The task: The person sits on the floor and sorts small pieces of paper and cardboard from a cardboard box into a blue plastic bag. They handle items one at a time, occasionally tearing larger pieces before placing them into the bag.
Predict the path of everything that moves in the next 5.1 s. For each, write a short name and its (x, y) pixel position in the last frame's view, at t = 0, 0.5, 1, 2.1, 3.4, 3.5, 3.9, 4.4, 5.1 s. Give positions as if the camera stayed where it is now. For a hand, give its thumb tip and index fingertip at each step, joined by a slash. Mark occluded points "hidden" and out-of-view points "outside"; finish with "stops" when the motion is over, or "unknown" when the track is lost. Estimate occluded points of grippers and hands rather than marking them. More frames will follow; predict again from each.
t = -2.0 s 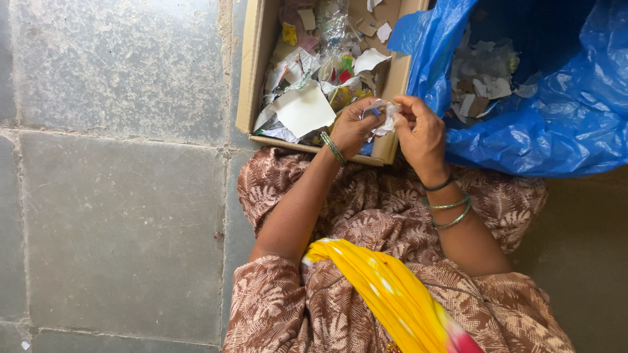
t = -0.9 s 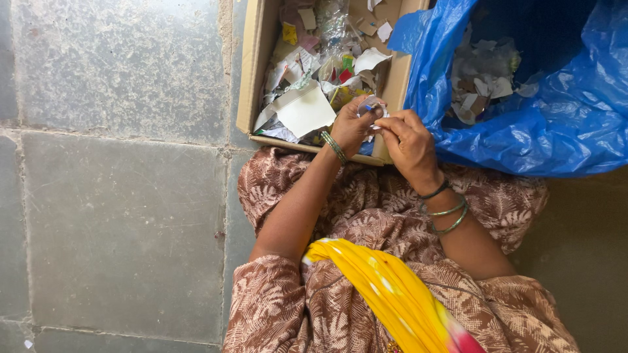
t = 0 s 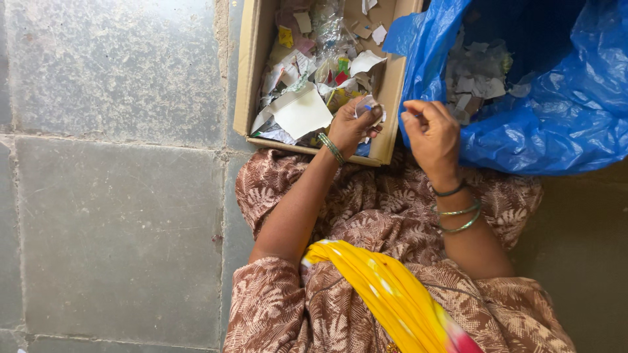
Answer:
bunch of small paper scraps: (368, 108) (371, 107) (372, 107) (373, 117) (368, 127) stops
left hand: (378, 108)/(377, 109) (382, 110)/(383, 110) (382, 111)/(385, 110) (386, 121)/(388, 120) (362, 102)/(375, 101) (363, 103)/(376, 102) (360, 99)/(377, 98) (365, 100)/(383, 98) (360, 97)/(385, 90)
right hand: (406, 114)/(407, 105) (388, 116)/(392, 117) (402, 110)/(403, 110) (391, 112)/(392, 108) (386, 134)/(378, 121) (387, 130)/(379, 121) (413, 111)/(409, 108) (390, 143)/(377, 134) (373, 133)/(375, 119)

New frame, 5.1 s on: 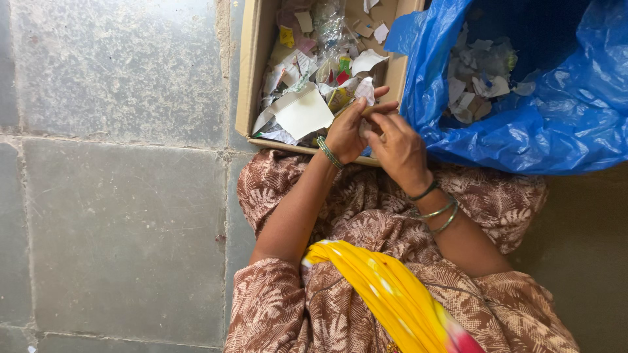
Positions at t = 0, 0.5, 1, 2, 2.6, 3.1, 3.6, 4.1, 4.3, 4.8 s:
rounded white paper scrap: (365, 91) (372, 93) (525, 96) (488, 110) stops
bunch of scraps with blue wrapper: hidden hidden hidden hidden hidden hidden (370, 111) (360, 124) stops
small folded white paper scrap: hidden hidden hidden hidden hidden hidden hidden (375, 115) (380, 118) (478, 89)
left hand: (360, 95)/(385, 88) (366, 100)/(374, 105) (371, 138)/(382, 114) (361, 153)/(377, 133) (366, 147)/(371, 135) (365, 150)/(367, 146) (375, 109)/(376, 106) (366, 119)/(366, 112) (374, 122)/(374, 114) (369, 119)/(367, 112)
right hand: (373, 131)/(376, 117) (473, 99)/(479, 82) (545, 103)/(592, 65) (520, 117)/(545, 94) (528, 115)/(547, 93) (528, 118)/(546, 94) (466, 141)/(469, 124) (380, 130)/(383, 112) (384, 121)/(385, 109) (488, 93)/(488, 84)

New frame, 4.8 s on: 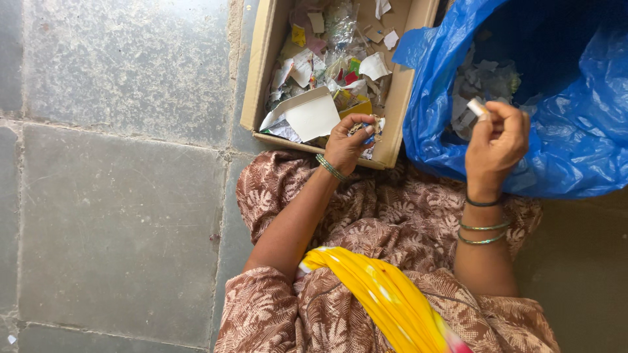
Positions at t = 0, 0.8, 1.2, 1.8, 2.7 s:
right hand: (487, 112)/(487, 104) (392, 129)/(392, 117) (391, 128)/(392, 116) (382, 126)/(388, 112) (424, 128)/(432, 110)

